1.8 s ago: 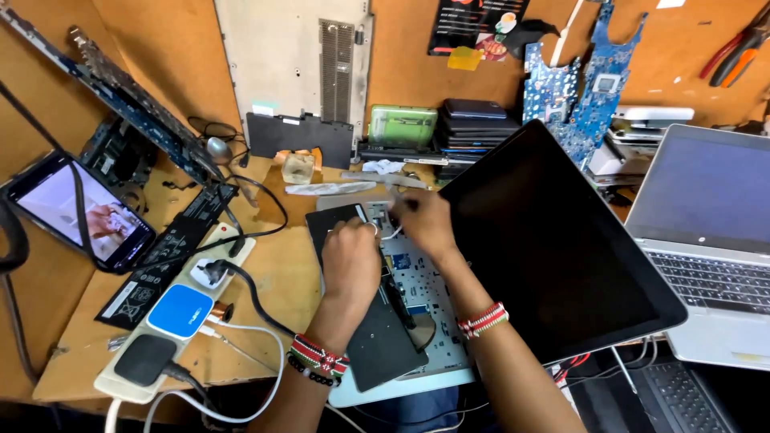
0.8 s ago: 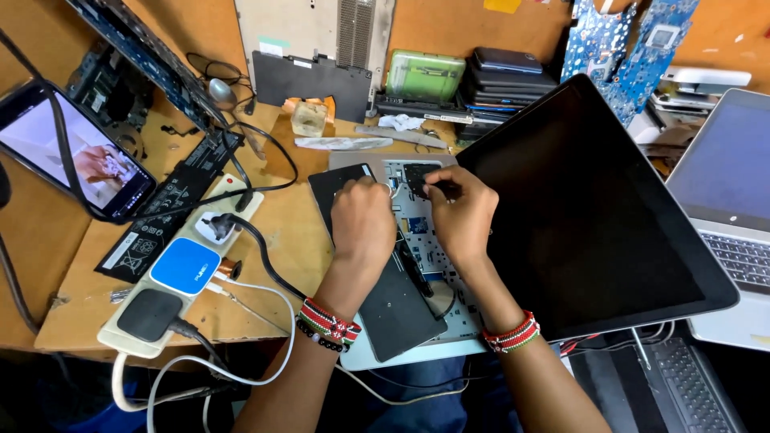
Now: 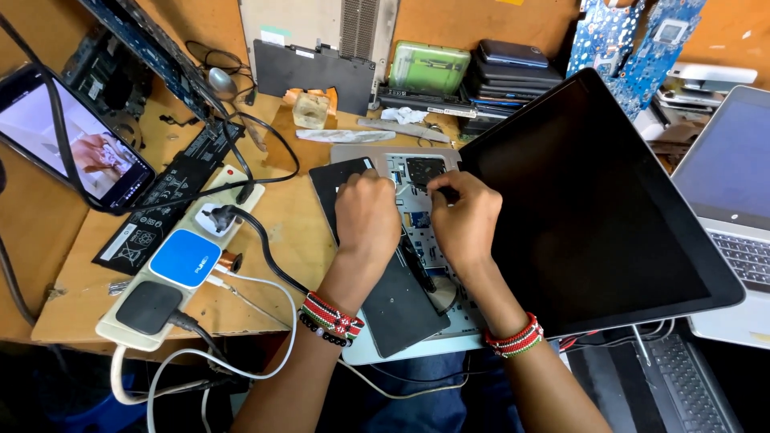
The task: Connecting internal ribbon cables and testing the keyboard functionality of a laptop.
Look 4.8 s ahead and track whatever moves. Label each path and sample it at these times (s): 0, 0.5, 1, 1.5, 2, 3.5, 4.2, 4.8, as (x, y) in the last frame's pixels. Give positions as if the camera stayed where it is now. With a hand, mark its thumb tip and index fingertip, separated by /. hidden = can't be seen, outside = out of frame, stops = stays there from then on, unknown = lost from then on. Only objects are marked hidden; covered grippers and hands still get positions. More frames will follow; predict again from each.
black tweezers: (440, 190) (440, 182) (443, 177) (444, 179) (440, 179) (435, 178) (491, 191) (536, 277)
left hand: (380, 199)/(384, 198) (387, 203)/(386, 201) (395, 205)/(394, 201) (396, 214)/(398, 203) (403, 214)/(396, 206) (406, 212)/(396, 206) (401, 213)/(396, 188) (393, 192)/(396, 186)
right hand: (437, 192)/(429, 188) (436, 182)/(425, 178) (437, 183)/(430, 171) (434, 183)/(430, 171) (436, 179)/(430, 168) (429, 175)/(424, 168) (474, 189)/(488, 174) (547, 297)/(553, 294)

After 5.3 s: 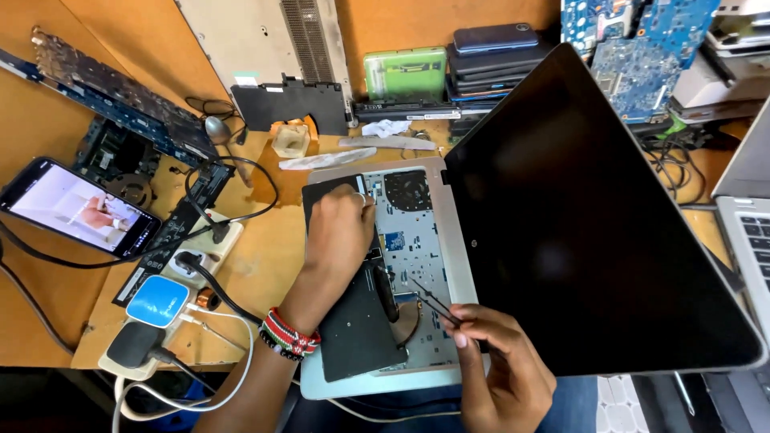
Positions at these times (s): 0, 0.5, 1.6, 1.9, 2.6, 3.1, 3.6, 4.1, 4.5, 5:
black tweezers: (445, 312) (428, 311) (425, 313) (422, 313) (422, 311) (432, 308) (462, 230) (413, 186) (399, 195) (404, 200)
right hand: (458, 328)/(458, 328) (438, 326)/(440, 324) (431, 326)/(434, 326) (430, 327)/(434, 326) (427, 325)/(432, 324) (436, 319)/(440, 317) (461, 230)/(467, 215) (403, 185)/(400, 179) (393, 194)/(388, 192) (397, 195)/(391, 195)

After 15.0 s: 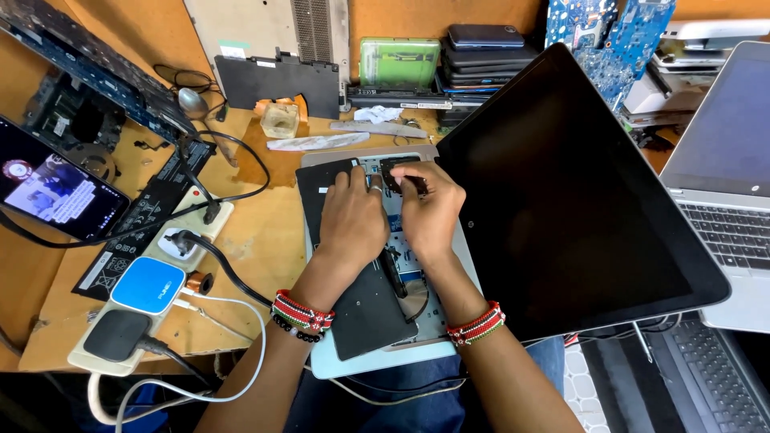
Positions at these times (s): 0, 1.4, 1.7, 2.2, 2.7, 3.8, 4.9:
black laptop keyboard: (356, 257) (358, 257) (359, 252) (357, 253) (361, 245) (416, 242) (409, 241)
black tweezers: (409, 179) (455, 151) (511, 223) (431, 327) (431, 329) (469, 308) (452, 308)
left hand: (373, 201)/(376, 184) (373, 191)/(369, 170) (383, 267)/(365, 215) (381, 340)/(333, 290) (376, 333)/(321, 281) (427, 330)/(404, 281) (389, 353)/(406, 321)
right hand: (400, 175)/(392, 170) (452, 152)/(460, 134) (511, 243)/(486, 229) (421, 337)/(422, 301) (417, 335)/(414, 304) (457, 308)/(461, 270) (434, 314)/(444, 281)

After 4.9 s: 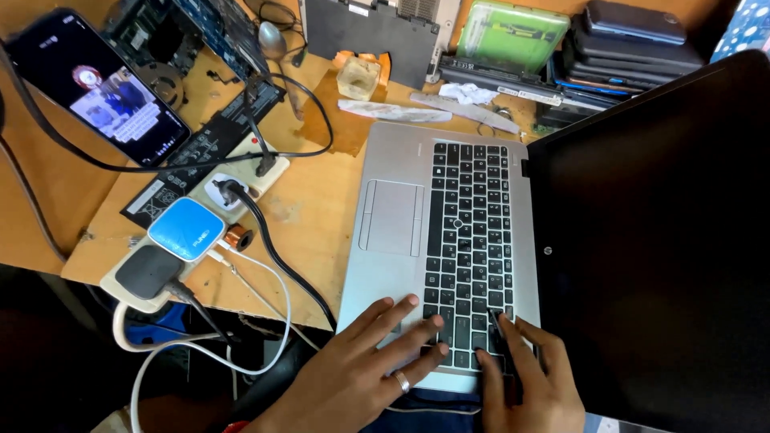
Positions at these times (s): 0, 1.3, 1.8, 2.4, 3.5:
left hand: (418, 378)/(447, 350) (473, 415)/(484, 331) (479, 338)/(487, 283) (468, 342)/(493, 303) (474, 328)/(507, 273)
right hand: (480, 349)/(501, 315) (503, 392)/(517, 371) (517, 331)/(498, 285) (482, 354)/(504, 313) (495, 327)/(493, 311)

